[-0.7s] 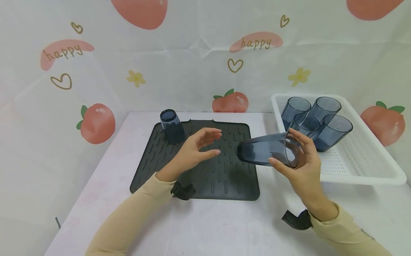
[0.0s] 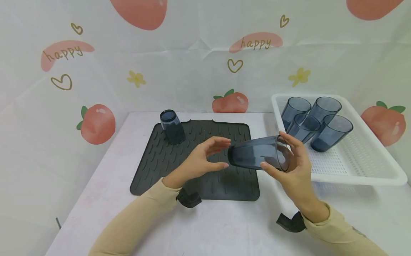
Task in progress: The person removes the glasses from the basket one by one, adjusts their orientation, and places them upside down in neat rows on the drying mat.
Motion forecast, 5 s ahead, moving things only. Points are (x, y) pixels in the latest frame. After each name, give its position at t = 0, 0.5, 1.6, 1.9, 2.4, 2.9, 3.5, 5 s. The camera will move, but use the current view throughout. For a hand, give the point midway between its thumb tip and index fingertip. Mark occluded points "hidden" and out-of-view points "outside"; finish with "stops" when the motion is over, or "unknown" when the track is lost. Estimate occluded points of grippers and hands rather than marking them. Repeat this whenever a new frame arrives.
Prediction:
blue translucent drinking glass: (259, 154) (253, 155) (245, 159) (242, 160) (240, 159) (228, 158) (224, 155) (210, 126)
left hand: (227, 154) (232, 158) (233, 162) (229, 160) (225, 154) (223, 147) (222, 144) (205, 115)
right hand: (270, 150) (264, 152) (258, 155) (257, 159) (250, 164) (249, 165) (252, 163) (242, 185)

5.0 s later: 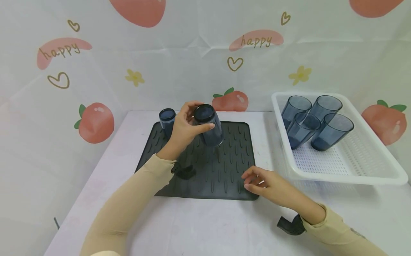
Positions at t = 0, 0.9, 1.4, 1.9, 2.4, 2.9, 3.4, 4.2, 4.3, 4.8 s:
right hand: (242, 185) (242, 184) (242, 184) (242, 184) (242, 184) (245, 179) (255, 169) (291, 135) (299, 130) (329, 108)

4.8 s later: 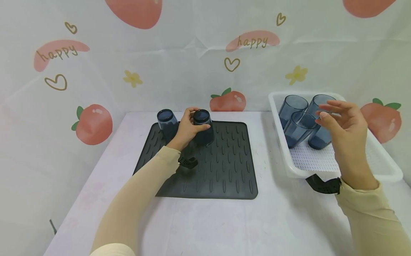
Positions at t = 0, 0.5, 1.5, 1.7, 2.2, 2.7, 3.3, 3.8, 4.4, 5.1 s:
blue translucent drinking glass: (323, 137) (323, 137) (323, 137) (323, 137) (323, 137) (323, 137) (327, 130) (327, 129) (326, 129) (332, 135)
right hand: (324, 107) (333, 94) (336, 93) (333, 98) (326, 108) (325, 112) (327, 115) (327, 118) (327, 121) (334, 127)

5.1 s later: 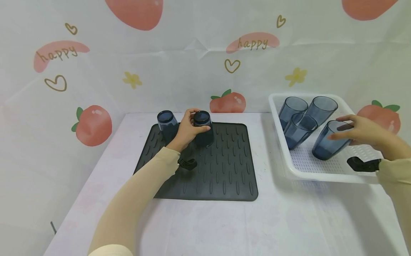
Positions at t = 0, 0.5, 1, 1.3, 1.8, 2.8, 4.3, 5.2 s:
blue translucent drinking glass: (333, 140) (341, 136) (347, 126) (351, 121) (355, 116) (330, 116) (288, 129) (269, 138)
left hand: (202, 118) (202, 118) (202, 118) (202, 118) (202, 118) (201, 119) (201, 112) (229, 138)
right hand: (334, 129) (346, 125) (362, 112) (368, 107) (374, 103) (348, 106) (301, 122) (279, 132)

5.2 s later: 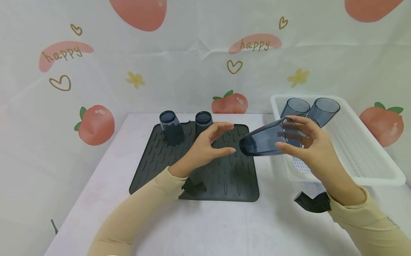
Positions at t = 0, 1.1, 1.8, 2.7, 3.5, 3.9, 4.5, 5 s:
blue translucent drinking glass: (272, 138) (261, 143) (256, 144) (245, 148) (232, 145) (231, 144) (230, 141) (232, 133)
left hand: (232, 138) (242, 150) (240, 150) (228, 138) (224, 133) (224, 131) (227, 129) (233, 121)
right hand: (281, 132) (271, 136) (268, 137) (260, 153) (260, 177) (255, 191) (251, 195) (251, 196)

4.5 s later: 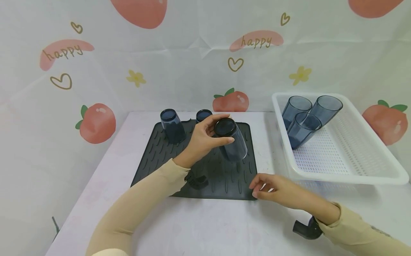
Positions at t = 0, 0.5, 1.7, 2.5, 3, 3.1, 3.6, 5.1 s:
blue translucent drinking glass: (231, 139) (233, 131) (237, 127) stops
left hand: (228, 127) (234, 119) (243, 115) stops
right hand: (251, 194) (251, 195) (253, 195) (252, 195) (252, 194) (252, 193) (256, 180) (307, 99)

